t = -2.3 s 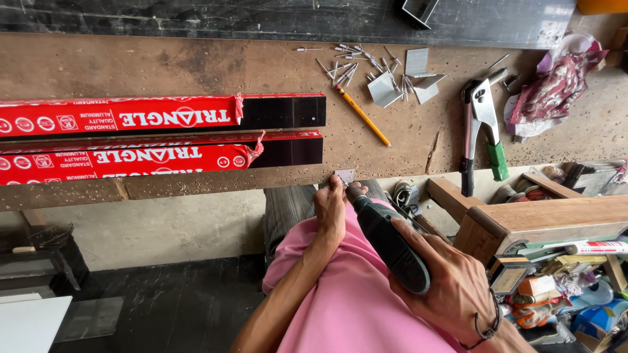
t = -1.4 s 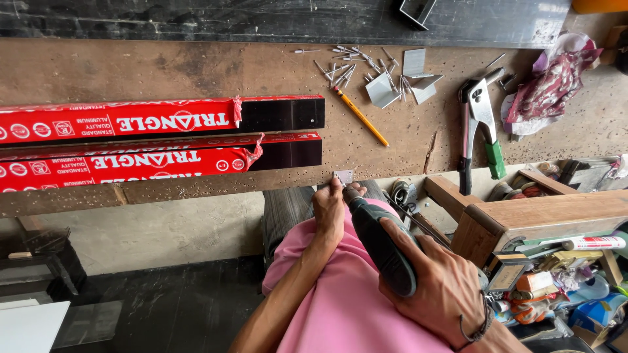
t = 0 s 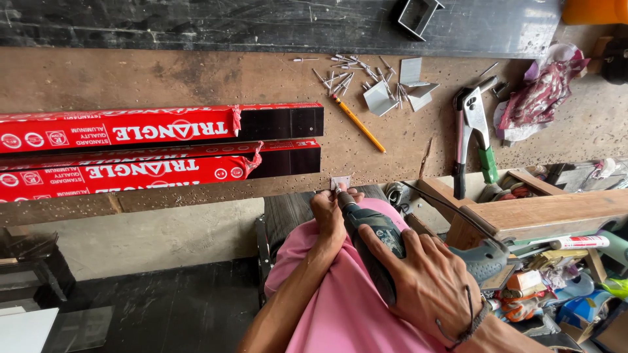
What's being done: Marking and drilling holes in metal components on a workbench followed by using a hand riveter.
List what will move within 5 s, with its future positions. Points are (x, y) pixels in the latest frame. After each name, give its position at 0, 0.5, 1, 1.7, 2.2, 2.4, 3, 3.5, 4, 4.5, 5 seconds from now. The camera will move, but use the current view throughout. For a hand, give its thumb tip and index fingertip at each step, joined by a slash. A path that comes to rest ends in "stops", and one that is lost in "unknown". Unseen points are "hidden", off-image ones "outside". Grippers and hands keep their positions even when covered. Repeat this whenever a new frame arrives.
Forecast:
dark green electric drill: (377, 240) (418, 258) (411, 257) (402, 256) (400, 256) (395, 256) (391, 250) (391, 250) (421, 260) (432, 270) (397, 260)
left hand: (344, 182)/(353, 192) (333, 181)/(353, 192) (341, 181)/(353, 193) (341, 181)/(350, 191) (340, 181)/(350, 191) (335, 182)/(348, 189) (334, 182)/(348, 193) (333, 181)/(348, 193) (336, 182)/(352, 195) (339, 184)/(354, 193) (344, 203)/(342, 184)
right hand: (381, 285)/(363, 226) (421, 291)/(426, 235) (413, 287)/(417, 237) (405, 287)/(408, 235) (402, 286)/(406, 235) (399, 285)/(401, 234) (396, 282)/(392, 225) (402, 281)/(388, 227) (429, 297)/(431, 239) (431, 302)/(443, 253) (402, 290)/(403, 243)

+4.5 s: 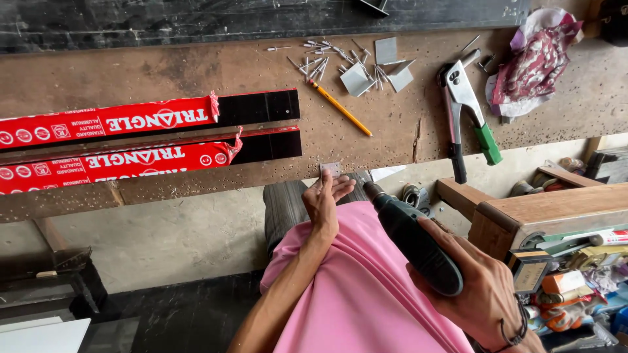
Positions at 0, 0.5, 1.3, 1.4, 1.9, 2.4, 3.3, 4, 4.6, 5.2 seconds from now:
dark green electric drill: (413, 238) (378, 233) (368, 229) (368, 229) (362, 231) (352, 226) (358, 229) (368, 234) (382, 228) (375, 225)
left hand: (327, 168)/(345, 178) (338, 191)/(335, 172) (335, 194)/(338, 175) (336, 188)/(337, 176) (341, 175)/(335, 176) (341, 175)/(338, 175) (340, 179)/(336, 173) (337, 188)/(336, 178) (329, 173)/(334, 183) (332, 172)/(336, 180)
right hand: (414, 273)/(422, 219) (385, 263)/(383, 215) (374, 259)/(373, 210) (375, 260)/(373, 211) (362, 268)/(366, 211) (356, 266)/(344, 209) (374, 268)/(348, 214) (381, 263)/(364, 213) (389, 262)/(387, 208) (385, 258)/(380, 207)

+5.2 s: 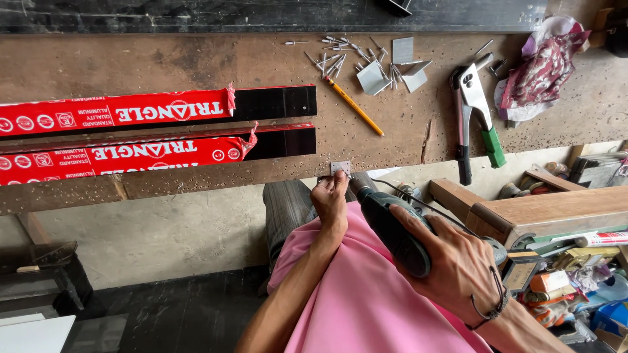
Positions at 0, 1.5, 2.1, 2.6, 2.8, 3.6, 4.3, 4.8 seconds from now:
dark green electric drill: (391, 225) (384, 218) (388, 220) (487, 228) (498, 231) (483, 235) (427, 228) (421, 226)
small aluminum angle bracket: (339, 169) (342, 169) (341, 170) (336, 184) (365, 155) (351, 85) stops
small aluminum angle bracket: (373, 78) (373, 78) (373, 78) (373, 78) (373, 78) (338, 196) (344, 166) (336, 169)
left hand: (340, 171)/(344, 178) (340, 171)/(346, 181) (340, 172)/(346, 182) (337, 187)/(327, 191) (368, 160)/(357, 151) (341, 189)/(337, 191) (351, 167)/(355, 173) (345, 171)/(326, 176)
right hand: (400, 258)/(396, 207) (397, 254)/(383, 198) (402, 253)/(384, 203) (485, 260)/(500, 208) (493, 261)/(511, 212) (482, 266)/(495, 218) (431, 258)/(435, 207) (424, 255)/(427, 206)

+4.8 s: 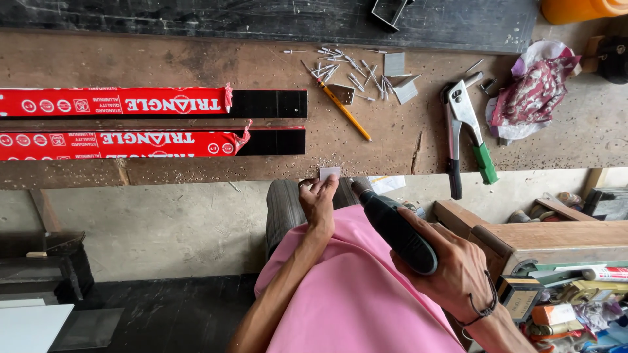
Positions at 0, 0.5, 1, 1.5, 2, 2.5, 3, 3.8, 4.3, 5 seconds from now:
dark green electric drill: (396, 228) (390, 225) (377, 220) (369, 213) (363, 204) (371, 208) (371, 214) (374, 215) (387, 223) (368, 221)
left hand: (335, 176)/(318, 180) (338, 170)/(343, 176) (329, 172)/(339, 181) (333, 171)/(344, 182) (332, 171)/(344, 186) (332, 172)/(345, 184) (331, 173)/(339, 190) (330, 174)/(343, 184) (344, 174)/(349, 184) (326, 174)/(338, 189)
right hand: (398, 257)/(403, 209) (392, 253)/(395, 204) (378, 254)/(379, 202) (375, 236)/(366, 192) (372, 220)/(357, 182) (385, 235)/(366, 189) (380, 239)/(360, 200) (376, 237)/(362, 201) (391, 251)/(392, 202) (372, 253)/(372, 202)

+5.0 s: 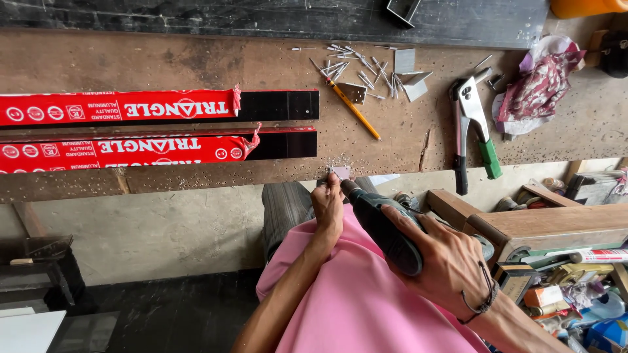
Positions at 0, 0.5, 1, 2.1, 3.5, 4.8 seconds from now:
dark green electric drill: (385, 225) (383, 226) (376, 227) (373, 221) (419, 244) (389, 233)
left hand: (332, 173)/(344, 188) (332, 173)/(345, 184) (324, 194)/(331, 188) (328, 195)/(344, 177) (336, 176)/(348, 182) (335, 174)/(348, 184)
right hand: (390, 257)/(388, 205) (390, 256)/(386, 206) (377, 257)/(377, 203) (385, 251)/(371, 201) (425, 273)/(425, 220) (396, 263)/(392, 215)

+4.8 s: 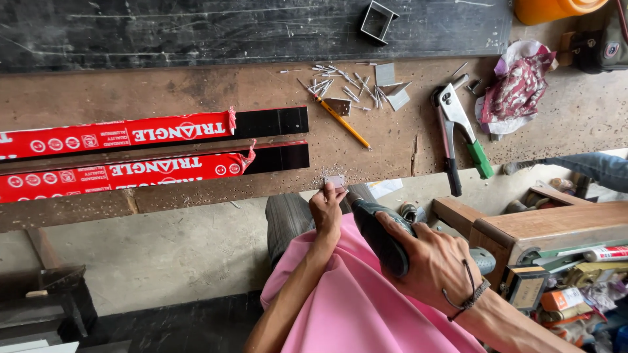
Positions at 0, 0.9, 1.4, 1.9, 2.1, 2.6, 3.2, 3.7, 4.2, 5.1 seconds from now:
dark green electric drill: (379, 231) (377, 226) (378, 226) (399, 233) (406, 237) (376, 235) (367, 237) (358, 233) (362, 232) (370, 236)
left hand: (328, 182)/(342, 192) (330, 183)/(345, 196) (329, 185)/(345, 197) (329, 183)/(345, 194) (347, 185)/(344, 199) (342, 187)/(345, 189) (342, 187)/(344, 192) (339, 198)/(346, 194) stops
right hand: (388, 260)/(380, 213) (391, 256)/(374, 205) (394, 248)/(367, 215) (412, 264)/(399, 212) (415, 270)/(410, 215) (388, 264)/(380, 216) (373, 264)/(369, 216) (364, 265)/(354, 214) (369, 266)/(359, 213) (378, 262)/(363, 219)

